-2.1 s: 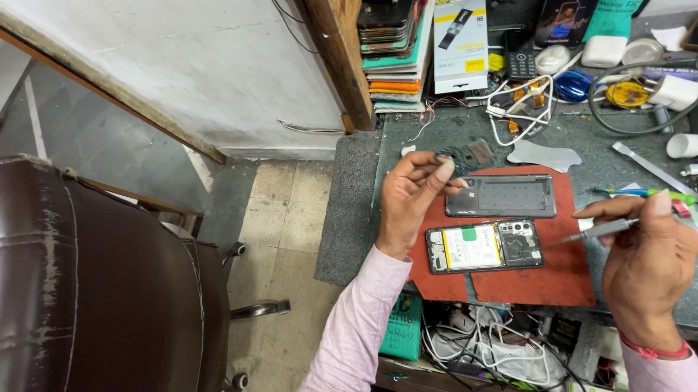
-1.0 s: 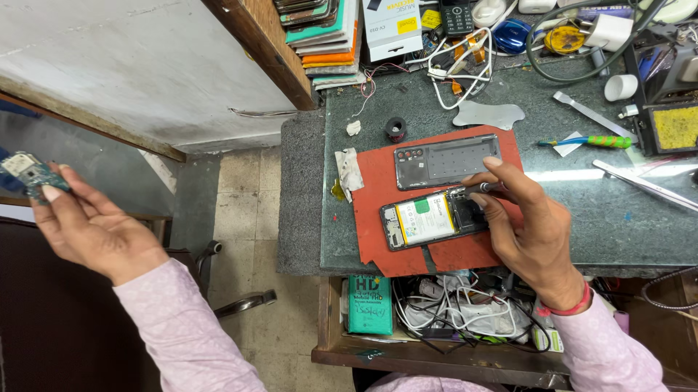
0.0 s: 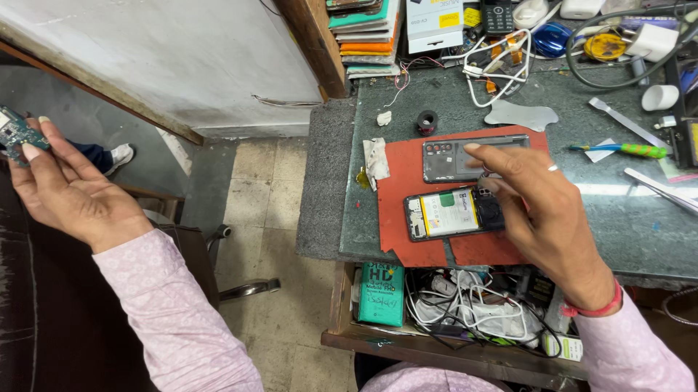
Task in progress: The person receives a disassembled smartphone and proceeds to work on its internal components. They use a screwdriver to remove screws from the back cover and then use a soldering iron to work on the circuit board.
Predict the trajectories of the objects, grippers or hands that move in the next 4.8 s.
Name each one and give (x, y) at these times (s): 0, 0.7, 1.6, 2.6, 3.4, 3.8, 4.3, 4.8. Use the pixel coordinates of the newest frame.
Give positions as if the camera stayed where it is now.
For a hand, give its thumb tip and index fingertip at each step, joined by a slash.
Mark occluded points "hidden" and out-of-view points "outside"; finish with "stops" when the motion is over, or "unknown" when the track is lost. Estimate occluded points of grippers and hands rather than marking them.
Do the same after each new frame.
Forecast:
small green circuit board: (19, 135) (55, 150) (63, 159) hidden hidden hidden hidden hidden
grey precision screwdriver: (483, 177) (482, 174) (478, 182) (495, 169) (501, 164) (495, 164) (477, 166) (479, 166)
left hand: (28, 153)/(15, 138) (47, 159)/(40, 142) (56, 162)/(51, 144) (478, 214)/(472, 173) (474, 216)/(468, 163) (472, 216)/(467, 161) (472, 215)/(470, 162) (474, 216)/(472, 165)
right hand: (494, 190)/(476, 157) (498, 177)/(475, 147) (494, 181)/(471, 154) (508, 179)/(494, 144) (498, 177)/(504, 129) (497, 179)/(498, 132) (486, 178)/(476, 148) (497, 171)/(474, 144)

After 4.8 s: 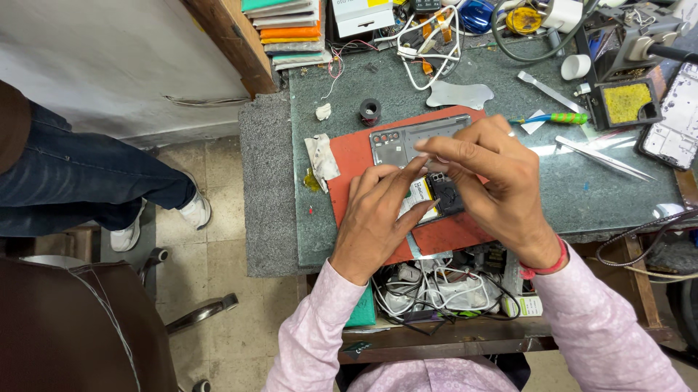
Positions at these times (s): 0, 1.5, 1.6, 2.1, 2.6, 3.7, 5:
grey precision screwdriver: (430, 159) (437, 158) (433, 161) (441, 161) (466, 154) (508, 154) (488, 161)
left hand: (431, 208)/(422, 156) (433, 210)/(424, 155) (432, 209)/(423, 154) (433, 210)/(424, 154) (433, 209)/(425, 154) (436, 153)/(439, 132) (433, 167)/(440, 128)
right hand: (448, 161)/(423, 136) (465, 165)/(431, 128) (460, 173)/(433, 133) (451, 173)/(437, 135) (458, 167)/(470, 114) (484, 157)/(524, 117) (471, 164)/(509, 144)

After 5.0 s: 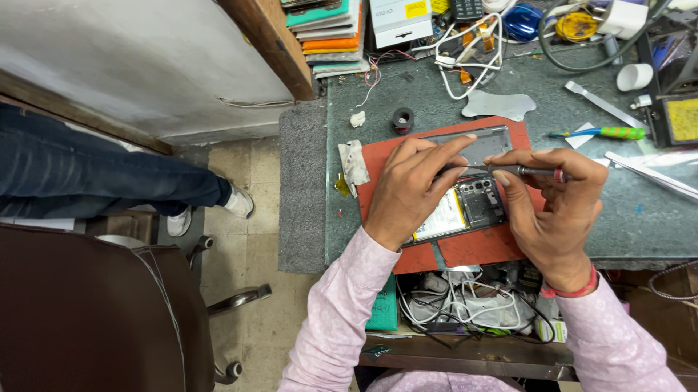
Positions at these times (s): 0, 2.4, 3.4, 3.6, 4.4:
grey precision screwdriver: (521, 170) hidden (565, 149) (563, 150) (559, 147)
left hand: (463, 174)/(471, 135) (488, 152)/(493, 132) (460, 133)/(461, 107) (461, 134)/(462, 109) (468, 140)/(471, 120)

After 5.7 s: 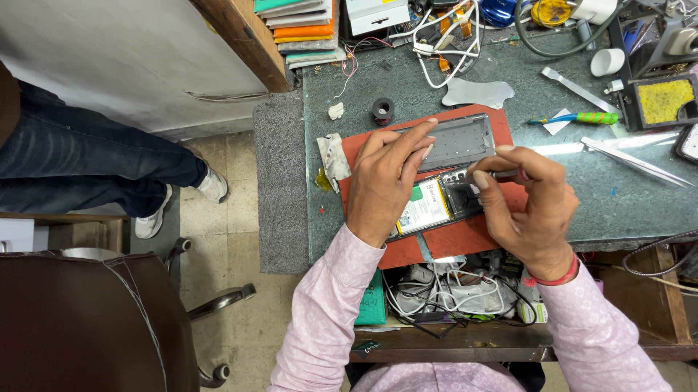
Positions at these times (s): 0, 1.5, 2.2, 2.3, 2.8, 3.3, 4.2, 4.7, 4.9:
grey precision screwdriver: (501, 174) (492, 174) (493, 175) (493, 175) (488, 177) (451, 179) (449, 170) (460, 161) (449, 170)
right hand: (482, 172)/(509, 150) (473, 172)/(498, 151) (474, 170)/(501, 152) (474, 170)/(502, 151) (469, 176)/(493, 152) (457, 177)/(446, 147) (467, 170)/(439, 137) (480, 173)/(453, 137) (467, 176)/(448, 147)

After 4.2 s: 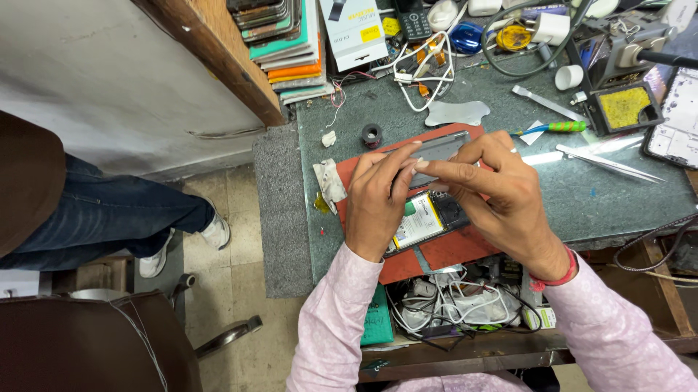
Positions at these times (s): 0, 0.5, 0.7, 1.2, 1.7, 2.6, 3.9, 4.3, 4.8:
grey precision screwdriver: (432, 183) (441, 174) (433, 183) (443, 179) (482, 156) (496, 154) (474, 184) (469, 179) (470, 178)
right hand: (449, 182)/(420, 154) (461, 184)/(432, 153) (449, 187)/(429, 162) (465, 189)/(435, 154) (473, 167)/(490, 114) (487, 159)/(523, 116) (466, 189)/(479, 151) (486, 194)/(457, 156) (481, 189)/(465, 159)

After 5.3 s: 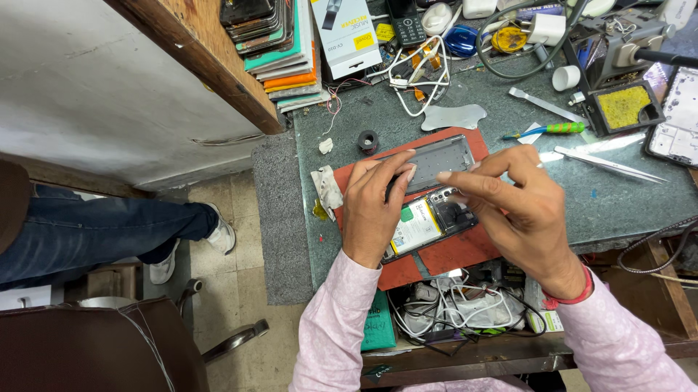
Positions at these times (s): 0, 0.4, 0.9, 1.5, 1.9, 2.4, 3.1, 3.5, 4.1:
grey precision screwdriver: (458, 193) (459, 185) (463, 182) (465, 184) (467, 180) (482, 165) (473, 171) (477, 168) (472, 172)
right hand: (470, 190)/(445, 165) (470, 191)/(447, 160) (468, 191)/(454, 161) (473, 185)/(455, 155) (473, 189)/(458, 154) (468, 176)/(488, 123) (461, 182)/(474, 133) (462, 179)/(480, 130) (458, 183)/(471, 133)

